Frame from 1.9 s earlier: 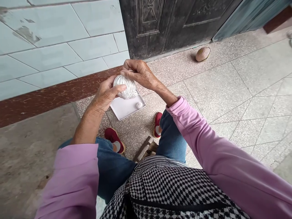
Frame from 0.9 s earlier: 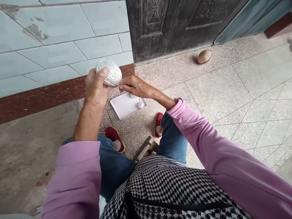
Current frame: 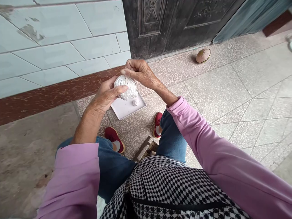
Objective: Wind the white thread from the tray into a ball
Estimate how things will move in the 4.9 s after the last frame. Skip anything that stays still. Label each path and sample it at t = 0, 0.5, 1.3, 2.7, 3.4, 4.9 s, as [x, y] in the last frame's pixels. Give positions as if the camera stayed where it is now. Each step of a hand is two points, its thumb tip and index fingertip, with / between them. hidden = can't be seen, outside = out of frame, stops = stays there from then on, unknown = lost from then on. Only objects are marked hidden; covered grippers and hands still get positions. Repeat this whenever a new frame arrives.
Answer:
large white thread ball: [125, 87] [115, 78] [111, 78] [121, 82] [103, 71] [119, 80]
left hand: [129, 87]/[127, 81] [108, 71]/[115, 74] [117, 76]/[106, 71] [115, 79]/[122, 76] [96, 67]/[100, 63] [118, 79]/[120, 74]
right hand: [109, 70]/[126, 74] [117, 67]/[129, 74] [110, 78]/[124, 84] [119, 64]/[129, 72] [115, 86]/[119, 91] [115, 60]/[129, 74]

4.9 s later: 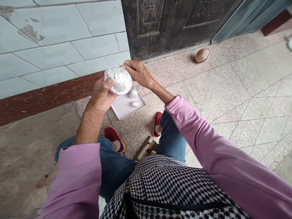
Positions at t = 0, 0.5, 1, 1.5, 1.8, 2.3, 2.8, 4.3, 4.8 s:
large white thread ball: [118, 80] [107, 73] [103, 72] [114, 79] [123, 82] [128, 87] [112, 75] [104, 73] [104, 74]
left hand: [117, 79]/[120, 74] [95, 68]/[103, 69] [80, 64]/[100, 65] [117, 76]/[109, 71] [125, 82]/[120, 74] [128, 93]/[127, 80] [110, 77]/[107, 68] [102, 72]/[99, 65] [93, 68]/[99, 74]
right hand: [114, 60]/[128, 74] [117, 80]/[121, 88] [116, 86]/[118, 93] [114, 69]/[125, 81] [114, 65]/[127, 78] [122, 60]/[133, 70] [112, 66]/[125, 77] [116, 81]/[110, 79] [113, 86]/[113, 92]

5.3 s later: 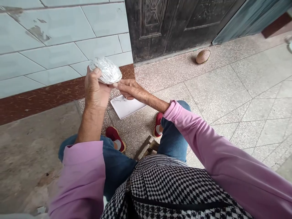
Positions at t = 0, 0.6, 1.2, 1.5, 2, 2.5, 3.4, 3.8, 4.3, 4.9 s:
large white thread ball: [107, 71] [107, 74] [103, 76] [106, 75] [110, 83] [121, 84] [111, 86] [119, 90] [116, 81] [111, 75]
left hand: [97, 68]/[99, 67] [100, 68]/[103, 68] [99, 69]/[97, 72] [113, 77]/[98, 66] [120, 94]/[109, 75] [127, 97]/[122, 78] [119, 97]/[114, 74] [126, 101]/[121, 78] [123, 95]/[113, 68] [111, 76]/[109, 68]
right hand: [104, 83]/[116, 91] [100, 80]/[122, 90] [108, 88]/[114, 96] [112, 95]/[116, 101] [148, 73]/[147, 79] [127, 77]/[128, 79] [126, 69]/[136, 74] [130, 66]/[137, 73] [117, 85]/[124, 87] [117, 85]/[127, 89]

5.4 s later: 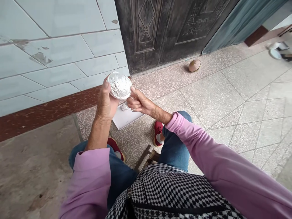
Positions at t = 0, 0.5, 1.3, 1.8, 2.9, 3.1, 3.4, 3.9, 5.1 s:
large white thread ball: [119, 86] [120, 87] [123, 88] [118, 87] [114, 90] [117, 89] [119, 91] [125, 98] hidden
left hand: [109, 84]/[118, 79] [119, 92]/[121, 79] [122, 95]/[118, 79] [121, 90]/[117, 83] [119, 88]/[107, 82] [122, 90]/[115, 82] [114, 87]/[112, 81] [128, 103]/[121, 89] unknown
right hand: [123, 83]/[134, 96] [127, 84]/[133, 97] [128, 83]/[132, 94] [123, 86]/[133, 98] [117, 102]/[114, 81] [118, 98]/[113, 80] [119, 97]/[115, 82] [128, 101]/[121, 94] [136, 80]/[144, 88]

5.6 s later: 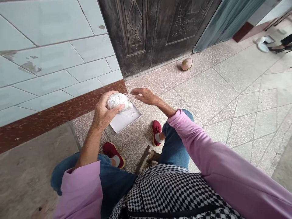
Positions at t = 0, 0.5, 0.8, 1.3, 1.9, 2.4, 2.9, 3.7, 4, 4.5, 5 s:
large white thread ball: [118, 103] [116, 103] [116, 103] [115, 102] [115, 97] [111, 99] [124, 110] [106, 98] [114, 105] [121, 109] [107, 108]
left hand: [124, 106]/[116, 96] [120, 106]/[116, 95] [120, 107]/[116, 94] [120, 105]/[114, 94] [120, 100]/[109, 88] [116, 105]/[109, 92] [124, 114]/[127, 102] [117, 99]/[104, 95] [122, 105]/[113, 98] [118, 113]/[120, 101] [101, 103]/[107, 101]
right hand: [135, 97]/[133, 98] [120, 99]/[124, 100] [122, 100]/[125, 100] [122, 94]/[127, 99] [120, 101]/[123, 105] [122, 105]/[125, 109] [124, 92]/[130, 98] [118, 109]/[123, 114] [118, 101]/[124, 107] [121, 85]/[124, 92] [117, 100]/[118, 99]

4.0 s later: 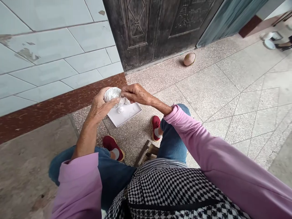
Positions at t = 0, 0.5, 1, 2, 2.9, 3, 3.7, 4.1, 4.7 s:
large white thread ball: [114, 97] [121, 101] [108, 99] [105, 89] [122, 99] [121, 98] [102, 89] [120, 99] [122, 95]
left hand: [122, 97]/[113, 91] [118, 104]/[120, 93] [102, 94]/[107, 92] [106, 89]/[99, 82] [123, 101]/[122, 92] [120, 101]/[121, 92] [109, 90]/[94, 83] [123, 100]/[120, 91] [113, 94]/[120, 86]
right hand: [118, 93]/[124, 99] [121, 77]/[124, 84] [117, 93]/[119, 91] [112, 97]/[119, 102] [117, 81]/[126, 88] [116, 80]/[125, 87] [114, 99]/[119, 104] [111, 87]/[129, 92] [111, 75]/[128, 84]

